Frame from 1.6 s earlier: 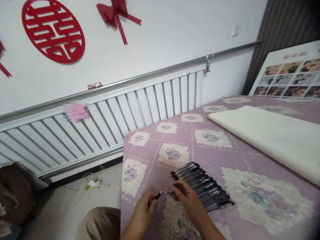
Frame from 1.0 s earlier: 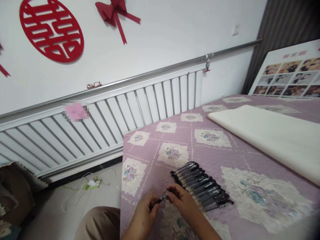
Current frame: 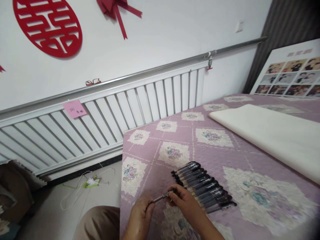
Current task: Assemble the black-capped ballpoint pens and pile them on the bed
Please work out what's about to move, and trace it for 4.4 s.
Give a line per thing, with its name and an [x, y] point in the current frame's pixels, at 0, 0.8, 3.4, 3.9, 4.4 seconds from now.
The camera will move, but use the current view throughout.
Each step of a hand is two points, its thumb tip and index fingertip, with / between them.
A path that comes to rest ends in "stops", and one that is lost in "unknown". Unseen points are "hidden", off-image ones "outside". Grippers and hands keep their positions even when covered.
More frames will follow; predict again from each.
black ballpoint pen: [160, 198] [185, 168] stops
clear and black pen cap: [170, 193] [193, 164] hidden hidden hidden
left hand: [151, 203]/[155, 206] [177, 176]/[179, 176] unknown
right hand: [167, 192]/[168, 193] [205, 175]/[202, 173] [162, 205]/[157, 201] [161, 204]/[156, 203] [157, 198]/[155, 201]

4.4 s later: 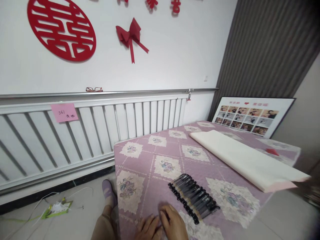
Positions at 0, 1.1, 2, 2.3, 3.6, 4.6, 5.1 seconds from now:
left hand: outside/[164, 229] [143, 219]/[147, 201] [134, 194]/[134, 184] [123, 191]/[121, 182] [147, 217]/[146, 201] [148, 219]/[148, 204] [148, 219]/[148, 205]

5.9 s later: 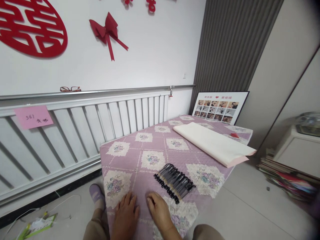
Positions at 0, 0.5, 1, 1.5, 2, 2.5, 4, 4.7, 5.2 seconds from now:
black ballpoint pen: [163, 169] [163, 169] [163, 169] [163, 169] [163, 169] [165, 169] [150, 205] [147, 203] [128, 188]
clear and black pen cap: hidden hidden hidden hidden hidden hidden [154, 201] [160, 195] [144, 189]
left hand: [135, 208]/[135, 196] [134, 209]/[135, 197] [133, 200]/[129, 187] [138, 186]/[132, 172] [161, 178]/[162, 176] [163, 176]/[163, 177] [144, 209]/[146, 208] [142, 207]/[146, 202] [126, 190]/[129, 187]
right hand: [149, 198]/[146, 200] [151, 198]/[146, 198] [151, 197]/[155, 181] [159, 185]/[160, 169] unknown

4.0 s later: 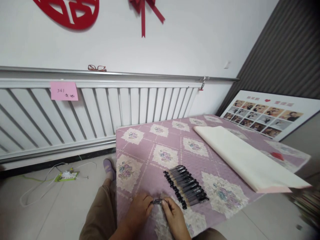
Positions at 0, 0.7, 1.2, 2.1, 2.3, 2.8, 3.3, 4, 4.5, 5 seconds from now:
black ballpoint pen: [156, 201] [154, 198] [138, 178] [142, 182] stops
clear and black pen cap: [162, 201] [169, 197] [153, 186] hidden hidden hidden hidden hidden hidden hidden
left hand: [151, 204]/[153, 204] [149, 201]/[153, 197] [137, 181]/[139, 178] [140, 183]/[143, 182] stops
right hand: [162, 200]/[161, 206] [171, 196]/[169, 197] [154, 188]/[154, 188] [146, 176]/[150, 185] [146, 178]/[149, 185] [147, 177]/[148, 183] [147, 178]/[147, 182] [147, 178]/[148, 184] [147, 178]/[148, 183] [151, 177]/[152, 177]

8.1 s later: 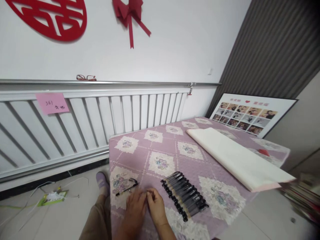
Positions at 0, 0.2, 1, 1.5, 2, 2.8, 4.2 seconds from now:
black ballpoint pen: [171, 177] [171, 177] [176, 176] [176, 175] [155, 198] [155, 214] [136, 208]
clear and black pen cap: [177, 173] [177, 173] [181, 173] [180, 173] [161, 195] [163, 210] [145, 197]
left hand: [140, 201]/[145, 192] [144, 204]/[149, 197] [172, 181]/[171, 180] [171, 179]/[170, 179] [145, 204]/[147, 205] [151, 218]/[154, 219] [134, 210]/[139, 207]
right hand: [148, 191]/[146, 190] [154, 195]/[152, 193] [163, 206]/[159, 210] [164, 206]/[159, 208] [163, 204]/[161, 200] [159, 207]/[158, 210] [145, 201]/[144, 209]

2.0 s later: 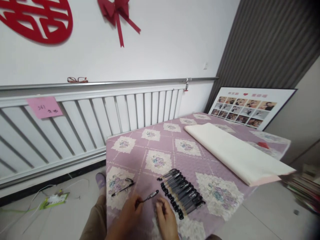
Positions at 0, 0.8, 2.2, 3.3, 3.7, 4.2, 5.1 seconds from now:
black ballpoint pen: [149, 197] [148, 213] [129, 208] stops
clear and black pen cap: [155, 193] [156, 209] [138, 196] stops
left hand: [140, 203]/[142, 204] [145, 217]/[148, 218] [128, 210]/[133, 206] stops
right hand: [157, 203]/[156, 199] [153, 206]/[152, 209] [139, 201]/[138, 208] [140, 204]/[141, 209] [138, 206]/[139, 211] [138, 205]/[139, 210] [138, 205]/[141, 214]

